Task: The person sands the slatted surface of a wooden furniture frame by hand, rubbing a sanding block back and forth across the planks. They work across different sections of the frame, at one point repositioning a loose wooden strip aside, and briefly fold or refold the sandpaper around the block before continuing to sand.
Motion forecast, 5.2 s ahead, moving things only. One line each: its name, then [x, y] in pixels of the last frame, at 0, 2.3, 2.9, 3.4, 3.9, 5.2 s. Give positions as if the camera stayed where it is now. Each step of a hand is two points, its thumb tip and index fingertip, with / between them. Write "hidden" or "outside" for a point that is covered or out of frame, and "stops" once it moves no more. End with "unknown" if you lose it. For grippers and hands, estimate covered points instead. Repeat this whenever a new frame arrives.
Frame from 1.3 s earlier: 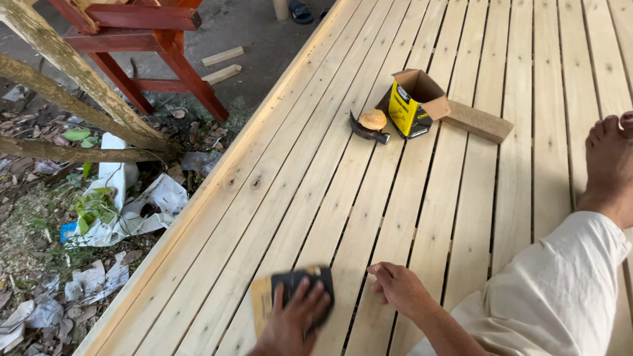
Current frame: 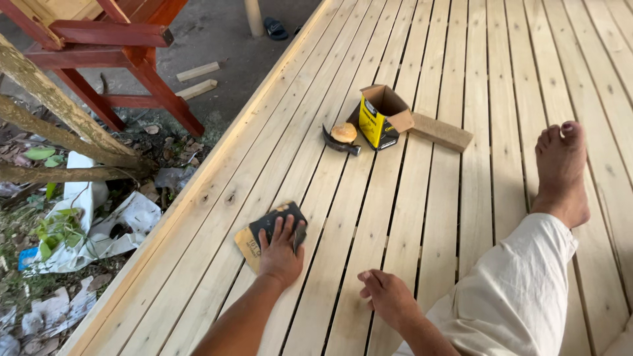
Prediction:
black and tan folded sandpaper: [270, 233] [156, 305] [179, 291] [224, 252] [251, 266] [270, 235]
left hand: [304, 254]/[302, 226] [205, 317]/[193, 292] [221, 296]/[217, 271] [254, 258]/[251, 238] [271, 287]/[283, 263] [299, 255]/[303, 232]
right hand: [365, 275]/[360, 281] [394, 263]/[386, 271] [385, 264]/[377, 275] [369, 270]/[362, 280] [364, 269]/[356, 281] [373, 269]/[365, 280]

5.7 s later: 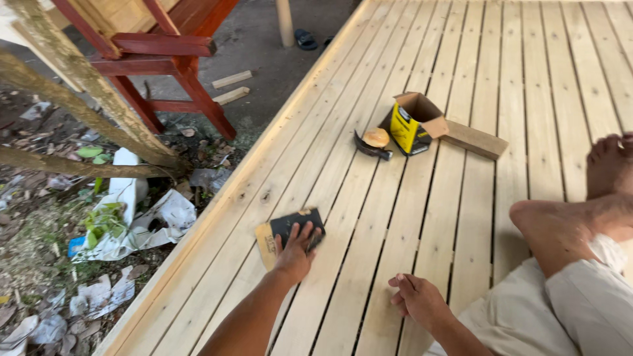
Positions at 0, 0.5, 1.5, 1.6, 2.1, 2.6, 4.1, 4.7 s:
black and tan folded sandpaper: [290, 233] [272, 268] [316, 301] [309, 277] [332, 289] [323, 280] [277, 251] [240, 273]
left hand: [316, 259]/[321, 234] [296, 288]/[303, 262] [331, 323]/[345, 299] [328, 302]/[340, 279] [349, 310]/[363, 285] [343, 299]/[338, 276] [296, 279]/[298, 252] [267, 302]/[261, 270]
right hand: [399, 275]/[390, 286] [393, 276]/[386, 287] [390, 279]/[382, 291] [390, 280]/[381, 291] [385, 275]/[378, 286] [388, 271]/[385, 268] [403, 273]/[390, 287] [412, 272]/[397, 283]

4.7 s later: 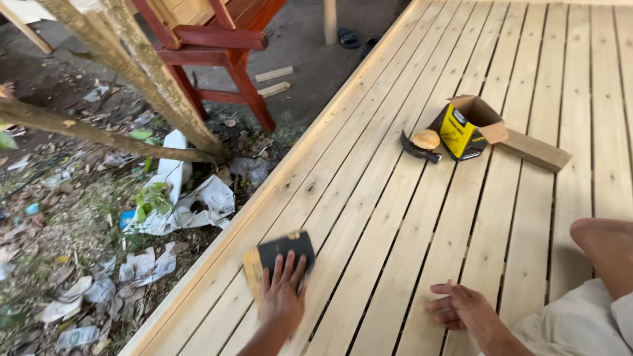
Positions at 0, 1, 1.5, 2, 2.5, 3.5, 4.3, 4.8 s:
black and tan folded sandpaper: [279, 260] outside [251, 303] [260, 293] [289, 321] [327, 211] [328, 254] [316, 211]
left hand: [303, 291]/[299, 260] outside/[215, 338] [275, 331]/[268, 301] [284, 321]/[279, 290] [303, 352]/[311, 321] [350, 233]/[351, 214] [345, 283]/[351, 256] [339, 230]/[339, 208]
right hand: [451, 280]/[433, 290] [453, 278]/[436, 289] [460, 278]/[445, 290] [442, 280]/[427, 292] [436, 285]/[421, 298] [440, 280]/[422, 294] [429, 282]/[413, 298] [433, 278]/[417, 293]

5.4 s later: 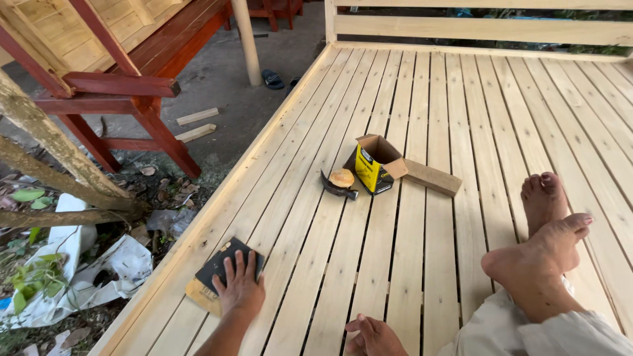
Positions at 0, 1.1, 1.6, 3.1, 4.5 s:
black and tan folded sandpaper: [224, 274] [247, 319] [245, 299] [225, 243] [285, 193]
left hand: [265, 278]/[254, 251] [280, 328]/[282, 295] [279, 303]/[285, 281] [247, 260]/[246, 237] [304, 209]/[305, 191]
right hand: [357, 309]/[346, 328] [357, 294]/[340, 312] [358, 269]/[336, 284] [373, 236]/[374, 220] [371, 232]/[369, 224]

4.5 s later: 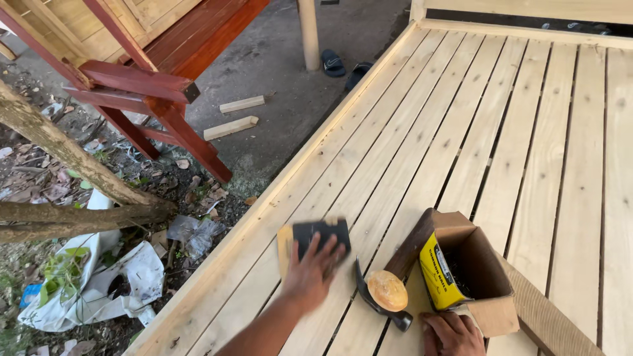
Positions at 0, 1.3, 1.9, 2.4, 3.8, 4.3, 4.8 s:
black and tan folded sandpaper: [314, 245] [292, 304] [278, 307] [284, 275] [280, 279] [273, 278] [312, 321]
yellow cardboard nail box: [465, 272] [465, 272] [465, 272] [465, 272] [460, 263] [356, 265] [271, 263]
claw hammer with wooden handle: [382, 308] [382, 308] [382, 308] [377, 301] [343, 264] stops
round golden bun: [387, 291] [387, 291] [387, 291] [383, 284] [344, 248] stops
left hand: [334, 274]/[340, 246] [316, 333]/[325, 304] [306, 327]/[311, 297] [308, 296]/[311, 269] [307, 299]/[312, 273] [303, 310]/[307, 283] outside/[377, 346]
right hand: [425, 327]/[424, 314] [432, 328]/[429, 316] [402, 333]/[411, 298] [395, 320]/[397, 293] [454, 298]/[472, 285] [369, 299]/[385, 282] [295, 299]/[297, 263]

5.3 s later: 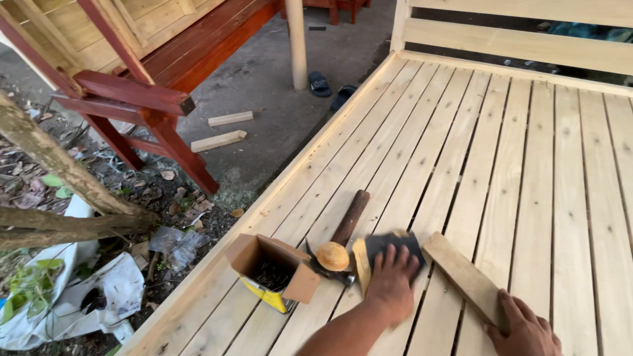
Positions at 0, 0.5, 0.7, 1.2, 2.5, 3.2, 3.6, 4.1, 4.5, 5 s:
black and tan folded sandpaper: [388, 255] [393, 233] [412, 276] [418, 250] [468, 311] [466, 330] [446, 263] [447, 266] [465, 220] [468, 213]
loose wooden strip: [472, 285] [486, 276] [447, 243] [368, 241] stops
left hand: [417, 291]/[421, 262] [418, 261]/[424, 239] [452, 324]/[454, 307] [446, 291]/[446, 266] outside/[503, 333] outside/[498, 349] [480, 276]/[474, 260] [482, 271]/[484, 264] [495, 220]/[493, 215] [496, 217]/[496, 212]
right hand: [486, 326]/[507, 287] [477, 290]/[501, 281] [441, 259]/[450, 247] [502, 300]/[514, 288] outside outside outside/[591, 342] [557, 323]/[576, 304] [541, 288]/[554, 269] [536, 277]/[543, 258]

